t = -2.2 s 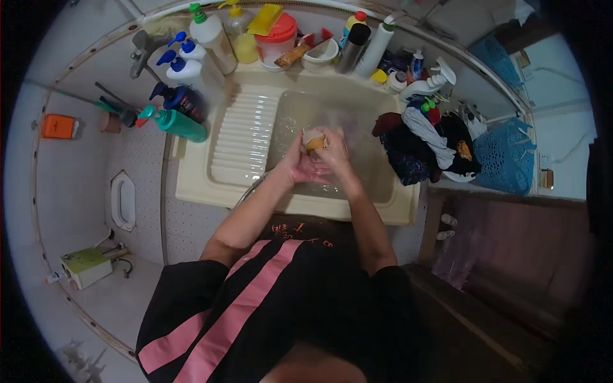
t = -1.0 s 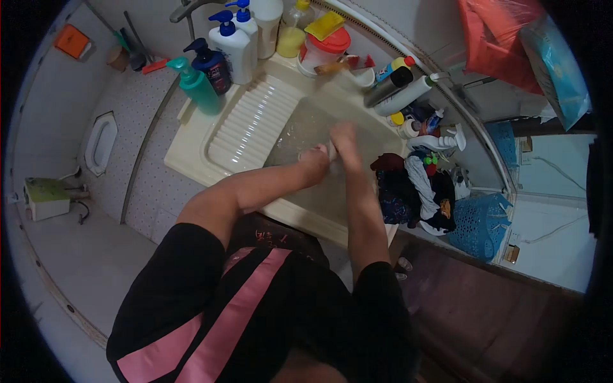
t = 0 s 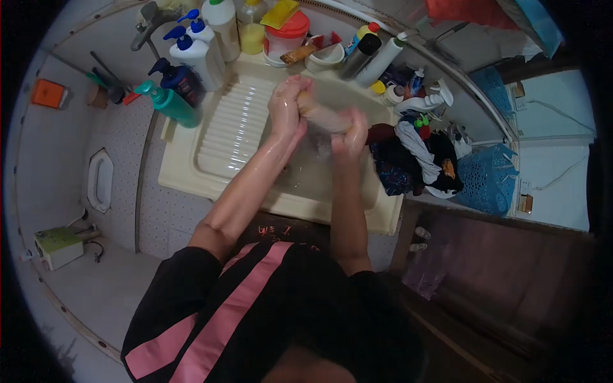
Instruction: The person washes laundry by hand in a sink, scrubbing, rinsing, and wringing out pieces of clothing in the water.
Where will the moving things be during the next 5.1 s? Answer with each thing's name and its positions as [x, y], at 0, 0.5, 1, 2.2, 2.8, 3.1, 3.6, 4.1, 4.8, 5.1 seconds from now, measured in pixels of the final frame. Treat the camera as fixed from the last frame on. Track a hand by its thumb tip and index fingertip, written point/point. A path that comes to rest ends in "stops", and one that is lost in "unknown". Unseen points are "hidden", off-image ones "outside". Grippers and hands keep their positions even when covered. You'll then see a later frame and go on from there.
cream and yellow garment: [324, 116] [345, 160] [320, 157] [391, 198] stops
pale garment with purple print: hidden [353, 152] [337, 134] hidden [309, 138] [302, 107] [249, 132] [249, 127] [253, 113] [280, 121]
left hand: [298, 83]/[301, 79] [353, 172]/[353, 169] [326, 192]/[329, 190] [304, 145]/[305, 147] [298, 152]/[292, 141] [304, 118]/[300, 104] [247, 143]/[230, 123] [243, 140]/[234, 120] [235, 108]/[232, 99] [245, 93]/[251, 86]
right hand: [357, 107]/[356, 113] [356, 139]/[337, 126] [309, 129]/[312, 135] [327, 127]/[332, 124] [312, 146]/[312, 140] [311, 104]/[302, 92] [251, 106]/[254, 98] [239, 94]/[245, 90] [269, 80]/[268, 86] [304, 116]/[293, 122]

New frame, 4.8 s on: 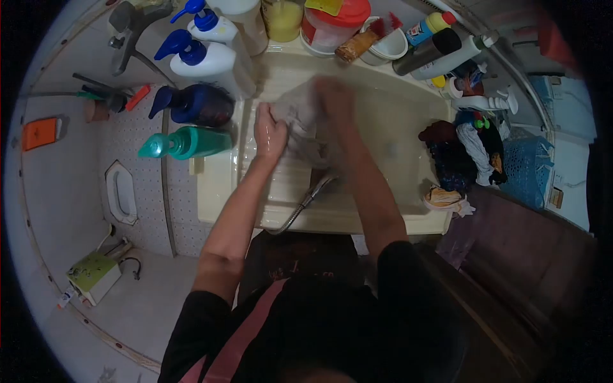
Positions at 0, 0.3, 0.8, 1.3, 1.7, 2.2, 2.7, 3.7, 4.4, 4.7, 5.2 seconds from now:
pale garment with purple print: [303, 123] [345, 139] [298, 122] [298, 148] [321, 155] [324, 152] [342, 128] [360, 153] [383, 148] [423, 159] [411, 125]
left hand: [279, 120]/[273, 109] [304, 115]/[315, 109] [305, 156]/[275, 132] [290, 157]/[270, 132] [288, 156]/[267, 134] [290, 153]/[272, 132] [356, 163]/[361, 146] [354, 118]/[358, 124] [373, 124]/[370, 117] [474, 123]/[471, 101] [418, 152]/[407, 106]
right hand: [319, 79]/[317, 86] [371, 127]/[356, 132] [298, 91]/[299, 90] [272, 135]/[272, 126] [277, 161]/[280, 154] [276, 151]/[281, 148] [365, 102]/[364, 106] [367, 123]/[367, 122] [420, 154]/[425, 143] [472, 165]/[502, 140] [480, 143]/[479, 106]

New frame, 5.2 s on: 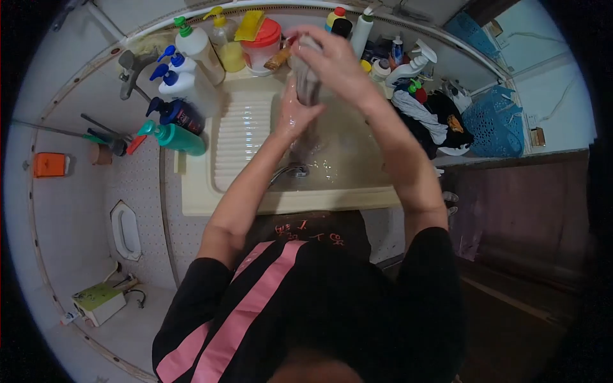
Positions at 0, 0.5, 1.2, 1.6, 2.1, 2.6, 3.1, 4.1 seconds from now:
pale garment with purple print: [306, 86] [366, 85] [311, 136] [321, 117] [324, 122] [321, 132] [313, 159] [337, 136]
left hand: [325, 107]/[304, 78] [296, 112]/[296, 100] [300, 125]/[321, 135] [309, 104]/[326, 101] [328, 130]/[336, 135] [323, 150]/[311, 137] [297, 123]/[312, 118] [356, 165]/[360, 162]
right hand: [300, 51]/[296, 36] [437, 39]/[434, 26] [315, 141]/[311, 124] [335, 119]/[330, 109] [318, 84]/[317, 86] [308, 119]/[314, 114] [312, 152]/[319, 146] [317, 123]/[317, 127]

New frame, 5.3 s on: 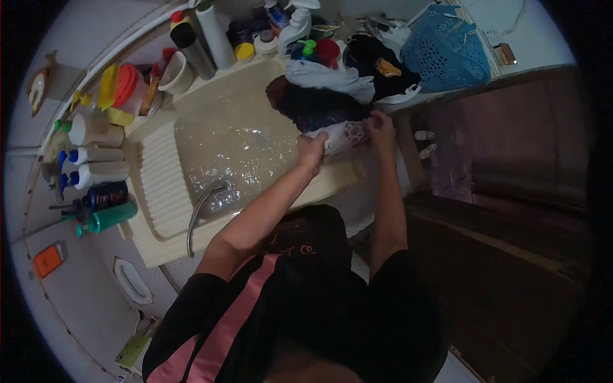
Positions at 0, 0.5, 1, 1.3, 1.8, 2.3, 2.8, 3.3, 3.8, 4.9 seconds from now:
small orange patterned sock: [388, 68] [385, 66] [218, 128] [217, 157] [197, 144] [176, 185] [176, 187] [176, 187] [176, 183] [226, 150]
left hand: [318, 130]/[314, 134] [230, 164]/[232, 159] [162, 208]/[152, 206] [164, 211]/[154, 203] [167, 202]/[155, 191] [159, 204]/[146, 192] [159, 205]/[148, 191] [158, 205]/[147, 191] [157, 204]/[149, 191] [215, 146]/[218, 145]
right hand: [371, 114]/[376, 109] [388, 62]/[389, 58] [246, 108]/[246, 102] [222, 137]/[226, 128] [196, 150]/[191, 145] [164, 203]/[155, 194] [166, 201]/[158, 191] [164, 200]/[158, 190] [166, 201]/[160, 195] [236, 152]/[235, 148]

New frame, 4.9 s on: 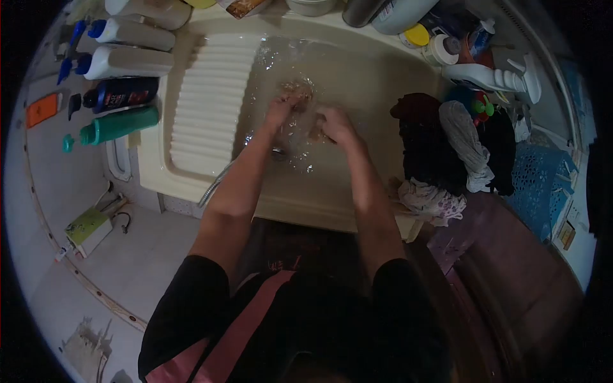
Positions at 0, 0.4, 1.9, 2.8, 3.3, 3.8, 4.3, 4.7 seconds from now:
small orange patterned sock: [306, 109] [311, 106] [330, 135] [316, 158] [308, 150] [337, 181] [359, 206] [419, 227]
left hand: [296, 97]/[300, 96] [300, 99]/[305, 99] [302, 147]/[312, 153] [314, 175]/[330, 165] [318, 179]/[305, 184] [298, 160]/[291, 153] [336, 212]/[349, 188] [340, 202]/[346, 176]
right hand: [317, 123]/[318, 115] [327, 105]/[327, 90] [344, 141]/[341, 127] [321, 149]/[312, 138] [283, 122]/[278, 113] [308, 120]/[309, 115] [365, 223]/[367, 209] [422, 245]/[432, 240]

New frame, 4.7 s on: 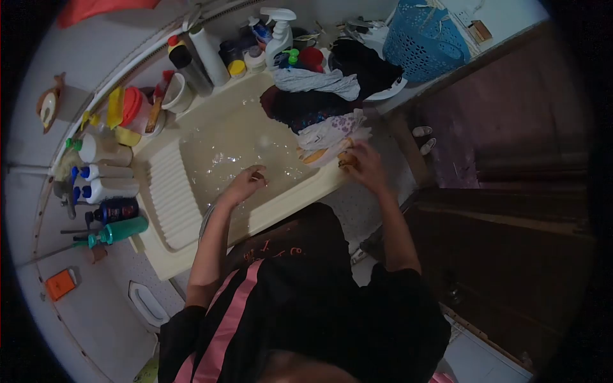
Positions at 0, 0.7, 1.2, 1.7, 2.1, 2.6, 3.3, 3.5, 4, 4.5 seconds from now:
black garment with white stripes: [367, 67] [359, 63] [422, 34] [214, 163] [225, 165] [240, 153] [200, 156] [202, 164] [203, 160] [200, 157]
left hand: [266, 182]/[263, 168] [239, 190]/[236, 183] [258, 162]/[262, 151] [189, 165]/[201, 159] [173, 175]/[172, 176] [229, 172]/[224, 158] [153, 176]/[160, 171] [151, 182]/[154, 181] [157, 173]/[154, 177] [158, 168]/[156, 168]
right hand: [357, 160]/[354, 148] [380, 72]/[388, 63] [468, 65]/[458, 49] [228, 145]/[239, 127] [247, 137]/[254, 125] [244, 168]/[240, 153] [144, 174]/[146, 167] [157, 170]/[164, 161] [152, 173]/[158, 170] [153, 168]/[158, 166]

